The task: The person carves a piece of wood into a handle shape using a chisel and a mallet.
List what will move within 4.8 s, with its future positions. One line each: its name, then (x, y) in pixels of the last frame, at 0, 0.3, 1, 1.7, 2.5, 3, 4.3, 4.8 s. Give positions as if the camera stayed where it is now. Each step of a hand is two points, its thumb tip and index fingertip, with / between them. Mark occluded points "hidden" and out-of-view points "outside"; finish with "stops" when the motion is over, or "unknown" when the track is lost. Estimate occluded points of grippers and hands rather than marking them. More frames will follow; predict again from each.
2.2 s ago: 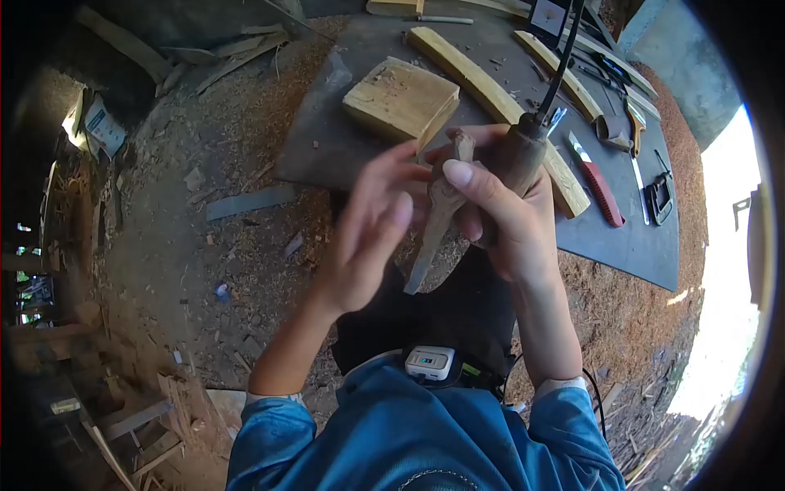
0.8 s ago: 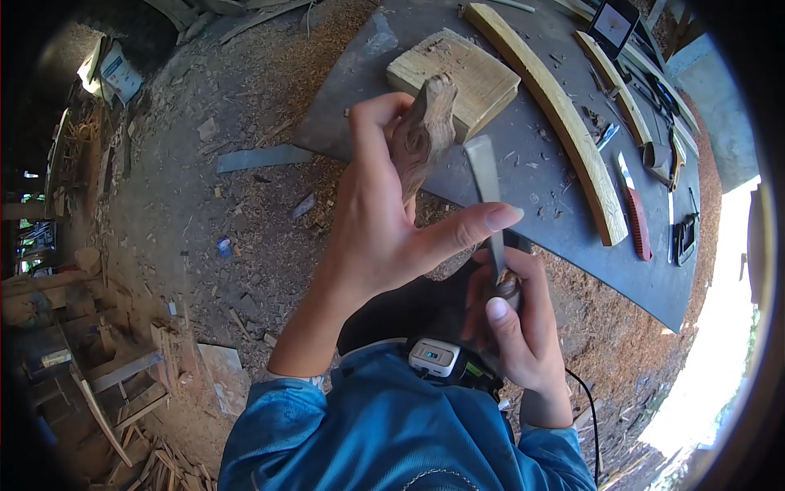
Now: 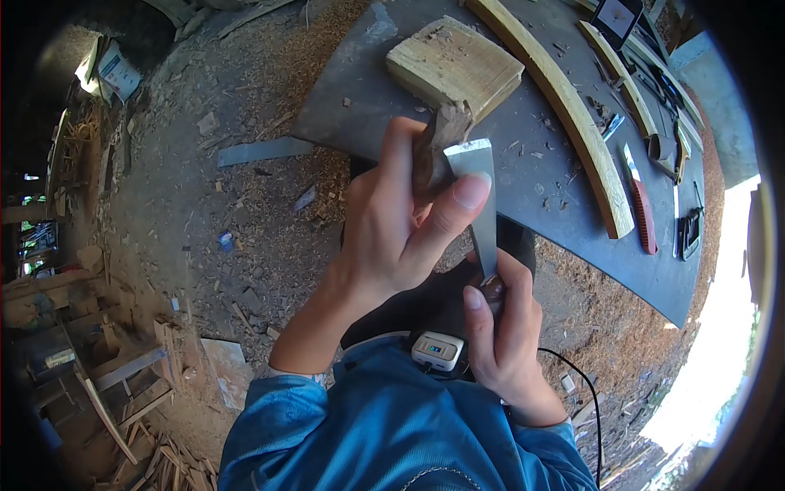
carved brown wood piece: (437, 147) (412, 126) (418, 132) (417, 135) (409, 171) (398, 148) (398, 166) (404, 162)
wide chisel with wooden handle: (486, 245) (483, 253) (483, 259) (472, 264) (478, 258) (460, 270) (469, 276) (463, 262)
left hand: (486, 192)/(433, 147) (501, 195)/(417, 108) (492, 190)/(418, 124) (475, 180)/(417, 139) (452, 206)/(417, 193) (453, 183)/(398, 150) (475, 233)/(399, 122) (452, 191)/(413, 157)
right hand: (460, 298)/(480, 255) (460, 315)/(473, 266) (463, 323)/(468, 278) (453, 324)/(461, 280) (458, 309)/(480, 265) (442, 338)/(453, 291) (454, 337)/(459, 292) (444, 319)/(464, 271)

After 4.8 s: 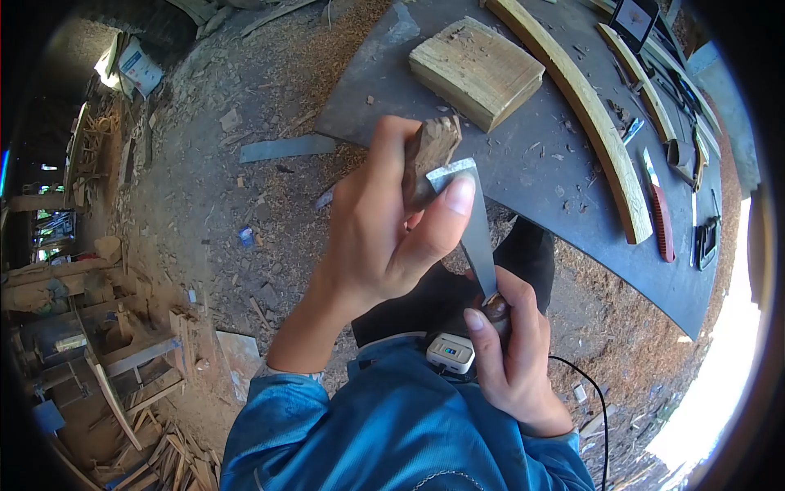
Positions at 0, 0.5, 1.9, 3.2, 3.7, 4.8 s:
carved brown wood piece: (427, 157) (435, 157) (447, 158) (462, 225) (436, 152) (416, 157)
wide chisel with wooden handle: (482, 260) (492, 273) (495, 262) (517, 261) (499, 283) (474, 294)
left hand: (473, 187)/(436, 153) (503, 210)/(431, 124) (499, 191)/(453, 147) (515, 226)/(482, 203) (510, 229)/(454, 135) (508, 243)/(450, 138)
right hand: (461, 317)/(483, 270) (468, 337)/(479, 289) (475, 322)/(491, 276) (486, 295)/(520, 248) (479, 333)/(490, 284) (450, 340)/(465, 289)

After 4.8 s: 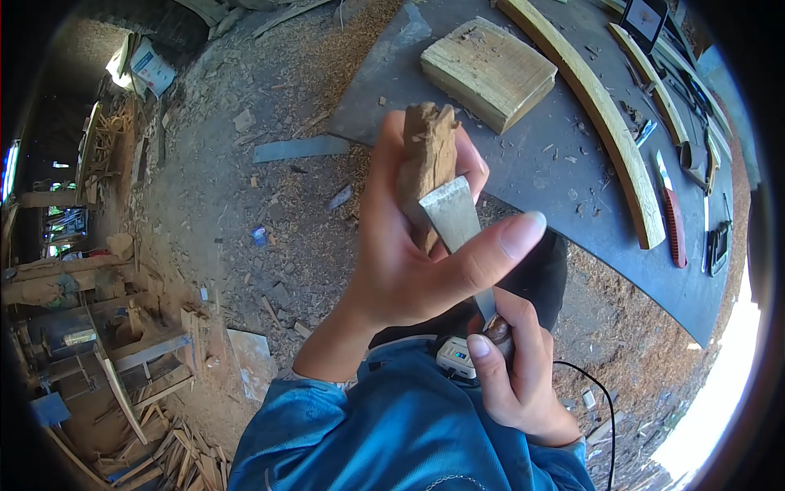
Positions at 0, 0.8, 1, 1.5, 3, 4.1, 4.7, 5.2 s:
carved brown wood piece: (427, 160) (443, 164) (440, 170) (425, 172) (427, 186) (459, 197) (465, 187) (468, 175)
wide chisel with wooden handle: (485, 298) (489, 291) (483, 291) (490, 299) (488, 316) (509, 301) (496, 302) (506, 290)
left hand: (519, 248)/(461, 140) (480, 217)/(442, 133) (470, 210)/(446, 153) (503, 230)/(412, 121) (480, 260)/(424, 149) (507, 241)/(464, 178) (492, 214)/(459, 170) (501, 204)/(461, 147)
right hand: (459, 345)/(476, 293) (461, 338)/(485, 290) (458, 331)/(483, 286) (466, 355)/(480, 310) (462, 367)/(474, 319) (473, 346)/(499, 299) (470, 358)/(487, 312) (481, 343)/(494, 304)

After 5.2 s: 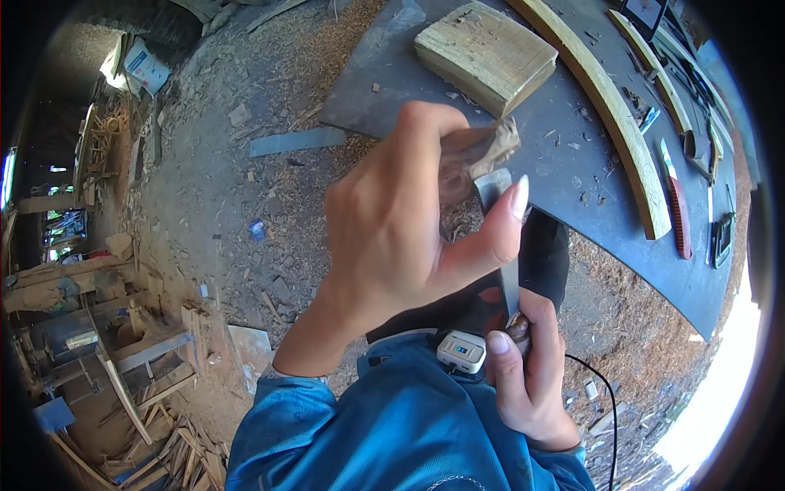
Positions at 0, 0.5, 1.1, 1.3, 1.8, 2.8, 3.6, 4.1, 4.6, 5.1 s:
carved brown wood piece: (467, 160) (478, 159) (459, 157) (468, 158) (469, 175) (472, 170) (482, 160) (489, 157) (472, 180) (481, 152)
wide chisel with wooden handle: (509, 282) (503, 275) (504, 282) (509, 300) (503, 290) (509, 274) (516, 290) (514, 291) (495, 299) (516, 295)
left hand: (503, 191)/(458, 129) (501, 173)/(472, 146) (500, 189)/(451, 125) (505, 202)/(456, 112) (504, 223)/(478, 162) (509, 198)/(485, 159) (520, 208)/(478, 125) (515, 208)/(488, 125) (502, 231)/(473, 170) (524, 213)/(469, 112)
right hand: (483, 339)/(496, 297) (483, 329)/(485, 292) (477, 334)/(493, 289) (486, 340)/(489, 297) (476, 330)/(499, 284) (481, 320)/(509, 270) (494, 336)/(500, 288) (496, 344)/(499, 298) (468, 345)/(489, 296) (481, 332)/(507, 279)

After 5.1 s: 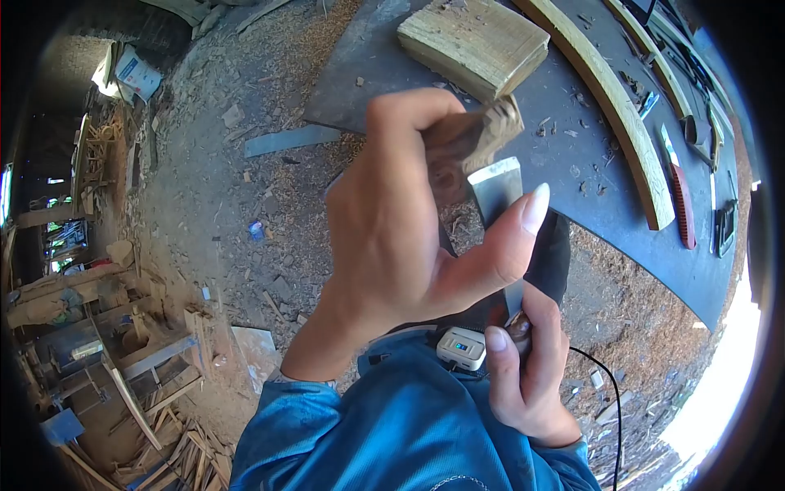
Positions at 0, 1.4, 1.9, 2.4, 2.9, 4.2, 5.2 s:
carved brown wood piece: (466, 145) (463, 135) (451, 116) (461, 144) (427, 164) (423, 180) (444, 169)
wide chisel with wooden handle: (513, 295) (515, 287) (513, 296) (502, 285) (486, 278) (477, 299) (496, 279)
left hand: (517, 209)/(450, 101) (548, 215)/(458, 93) (530, 211)/(463, 96) (502, 188)/(461, 140) (495, 195)/(440, 157) (467, 206)/(433, 169) (487, 204)/(448, 173)
right hand: (477, 334)/(503, 278) (487, 333)/(499, 280) (484, 339)/(497, 286) (477, 335)/(493, 285) (470, 324)/(486, 278) (461, 334)/(482, 290) (472, 310)/(496, 268)

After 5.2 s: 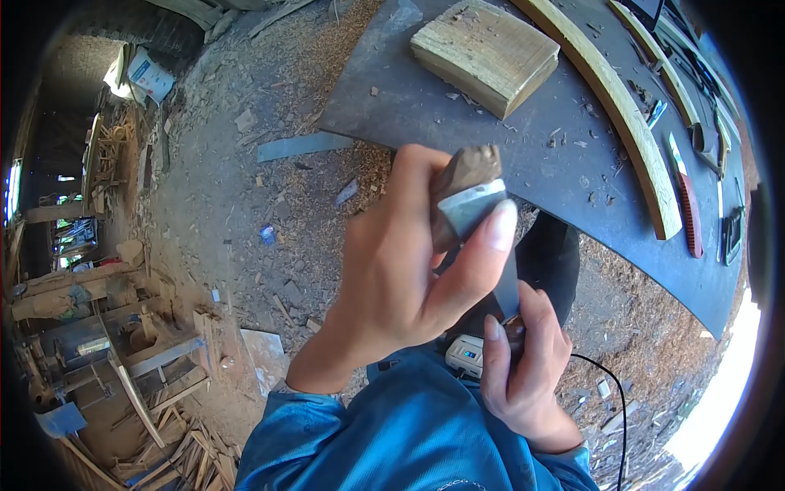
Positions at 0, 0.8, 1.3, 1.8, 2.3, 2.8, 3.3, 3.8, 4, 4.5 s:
carved brown wood piece: (457, 182) (453, 245) (442, 175) (446, 241) (449, 185) (470, 245) (470, 185) (475, 199) (462, 159) (464, 180)
wide chisel with wooden handle: (505, 288) (515, 276) (496, 292) (509, 277) (501, 302) (525, 302) (513, 299) (531, 286) (520, 296) (508, 295)
left hand: (497, 216)/(461, 186) (521, 238)/(496, 222) (495, 202)/(471, 167) (501, 232)/(474, 229) (513, 208)/(463, 166) (532, 258)/(495, 223) (526, 228)/(476, 167) (542, 228)/(487, 175) (523, 229)/(461, 131) (501, 218)/(469, 168)
right hand: (482, 318)/(506, 278) (506, 306)/(525, 265) (474, 344)/(486, 295) (491, 310)/(515, 267) (474, 352)/(485, 307) (491, 326)/(521, 282) (485, 346)/(495, 302) (500, 324)/(522, 274) (497, 338)/(506, 291) (479, 338)/(498, 295)

